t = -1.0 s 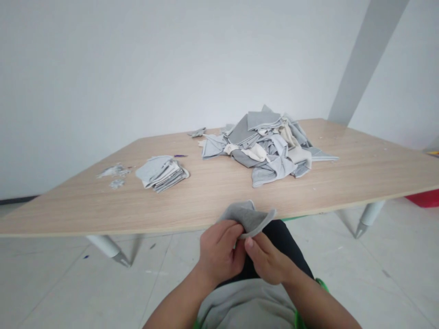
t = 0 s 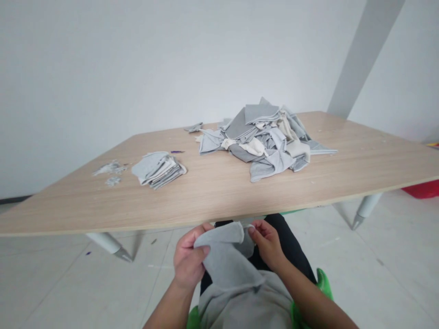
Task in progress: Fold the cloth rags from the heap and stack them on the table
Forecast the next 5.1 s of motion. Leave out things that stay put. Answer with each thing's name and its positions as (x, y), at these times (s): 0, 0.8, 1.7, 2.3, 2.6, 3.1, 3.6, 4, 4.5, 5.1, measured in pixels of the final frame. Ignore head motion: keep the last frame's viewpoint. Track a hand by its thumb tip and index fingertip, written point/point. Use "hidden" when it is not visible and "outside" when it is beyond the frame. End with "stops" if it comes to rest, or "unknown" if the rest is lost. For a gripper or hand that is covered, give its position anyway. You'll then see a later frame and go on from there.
grey cloth rag with white hem: (228, 256) (245, 248) (243, 255) (248, 249) (252, 252) (251, 252) (246, 245) (241, 238) (245, 243) (245, 241)
left hand: (210, 247)/(205, 251) (252, 275)/(243, 244) (208, 238)/(210, 241) (210, 237)/(208, 242) (208, 245)/(208, 244) (211, 246)/(205, 256) unknown
right hand: (248, 231)/(249, 234) (245, 225)/(244, 227) (279, 246)/(287, 249) (286, 223)/(289, 224) (291, 223)/(296, 224) (290, 231)/(287, 234) (267, 226)/(274, 239) (284, 213)/(281, 222) (250, 238)/(255, 255) (247, 247)/(252, 251)

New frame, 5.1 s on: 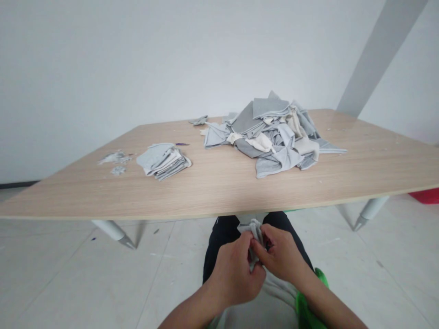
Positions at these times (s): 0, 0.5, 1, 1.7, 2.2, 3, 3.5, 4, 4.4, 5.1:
grey cloth rag with white hem: (252, 236) (256, 256) (261, 258) (251, 256) (249, 253) (220, 159) (228, 195) (225, 197) (227, 203) (228, 207)
left hand: (254, 265)/(257, 252) (247, 261)/(253, 244) (256, 275)/(257, 270) (234, 258)/(228, 257) (228, 255)/(229, 252) (203, 174)/(206, 169) (217, 218)/(217, 215) (214, 220)/(213, 219) (211, 220)/(210, 219) (210, 224)/(210, 221)
right hand: (255, 242)/(260, 247) (264, 251)/(270, 258) (268, 247)/(263, 249) (271, 246)/(266, 248) (273, 244)/(275, 249) (242, 170)/(236, 169) (246, 220)/(242, 215) unknown

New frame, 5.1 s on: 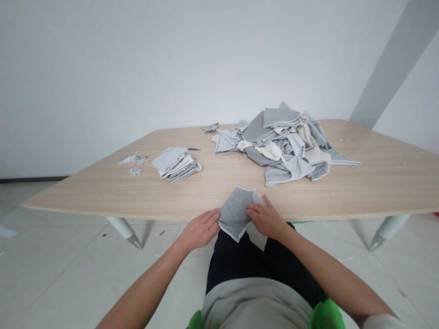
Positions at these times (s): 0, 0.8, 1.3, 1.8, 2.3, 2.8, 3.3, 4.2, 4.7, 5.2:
grey cloth rag with white hem: (237, 213) (234, 202) (237, 198) (231, 198) (237, 200) (239, 201) (240, 203) (245, 194) (240, 180) (237, 197)
left hand: (219, 228)/(219, 226) (220, 227)/(221, 224) (227, 223)/(228, 221) (229, 226)/(228, 224) (229, 227)/(227, 225) (231, 231)/(229, 226) (233, 187)/(224, 193) (234, 179)/(232, 179) (228, 165)/(229, 166) (225, 216)/(232, 213)
right hand: (253, 218)/(246, 216) (242, 187)/(240, 189) (241, 180)/(238, 181) (242, 215)/(237, 212) (247, 199)/(249, 199) (251, 200)/(249, 196) (246, 189)/(255, 187) (250, 176)/(249, 180) (248, 162)/(247, 167) (258, 211)/(252, 210)

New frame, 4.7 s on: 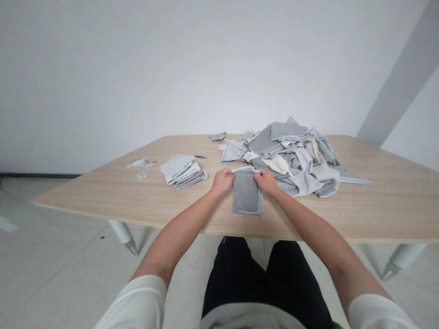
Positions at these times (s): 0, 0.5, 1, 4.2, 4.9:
grey cloth rag with white hem: (247, 193) (244, 210) (239, 199) (181, 167) (180, 167)
left hand: (235, 176)/(236, 178) (230, 230)/(238, 227) unknown
right hand: (256, 175)/(255, 179) (264, 227)/(258, 226) (249, 187)/(253, 178) (259, 240)/(254, 238) (256, 222)/(259, 210)

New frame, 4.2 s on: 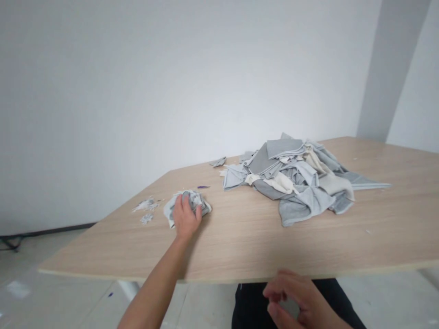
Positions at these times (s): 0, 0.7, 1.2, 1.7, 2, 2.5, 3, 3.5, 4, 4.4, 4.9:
grey cloth rag with white hem: (261, 160) (261, 160) (261, 157) (260, 147) (246, 148) (241, 203) (246, 191) (238, 200) (234, 218) (226, 185) (218, 192)
left hand: (198, 207)/(187, 197) (243, 204)/(245, 202) (260, 170)/(255, 167) (244, 146)/(242, 146) (223, 122)/(225, 125) (228, 119)/(226, 128) (212, 107)/(209, 121) (207, 110)/(205, 132) (213, 129)/(212, 142) (198, 128)/(199, 142) (188, 121)/(191, 135)
right hand: (273, 296)/(267, 293) (270, 260)/(270, 241) (270, 248)/(269, 244) (270, 245)/(268, 243) (270, 253)/(269, 241) (273, 257)/(274, 228) (268, 243)/(275, 217) (247, 251)/(249, 233) (204, 299)/(207, 263) (236, 228)/(237, 214) (257, 201)/(256, 197)

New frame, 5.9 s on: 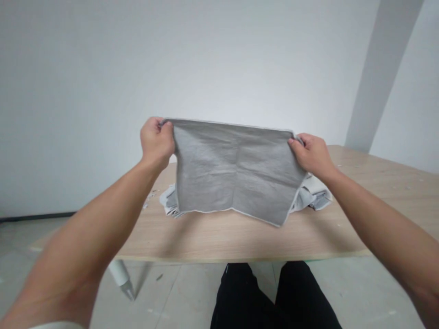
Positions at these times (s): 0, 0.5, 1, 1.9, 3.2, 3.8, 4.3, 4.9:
grey cloth rag with white hem: (235, 169) (239, 205) (233, 173) (246, 227) (247, 214) (244, 224) (239, 230) (234, 234)
left hand: (169, 125)/(172, 126) (176, 140)/(175, 145) (169, 131)/(173, 139) (181, 260)/(184, 255) (205, 230)/(203, 235) (225, 256)/(229, 272) (229, 256)/(235, 274) (223, 250)/(229, 265)
right hand: (290, 142)/(294, 152) (300, 152)/(304, 160) (288, 137)/(291, 148) (310, 252)/(302, 248) (233, 245)/(239, 231) (228, 262)/(234, 245) (230, 267)/(228, 253) (229, 265)/(231, 246)

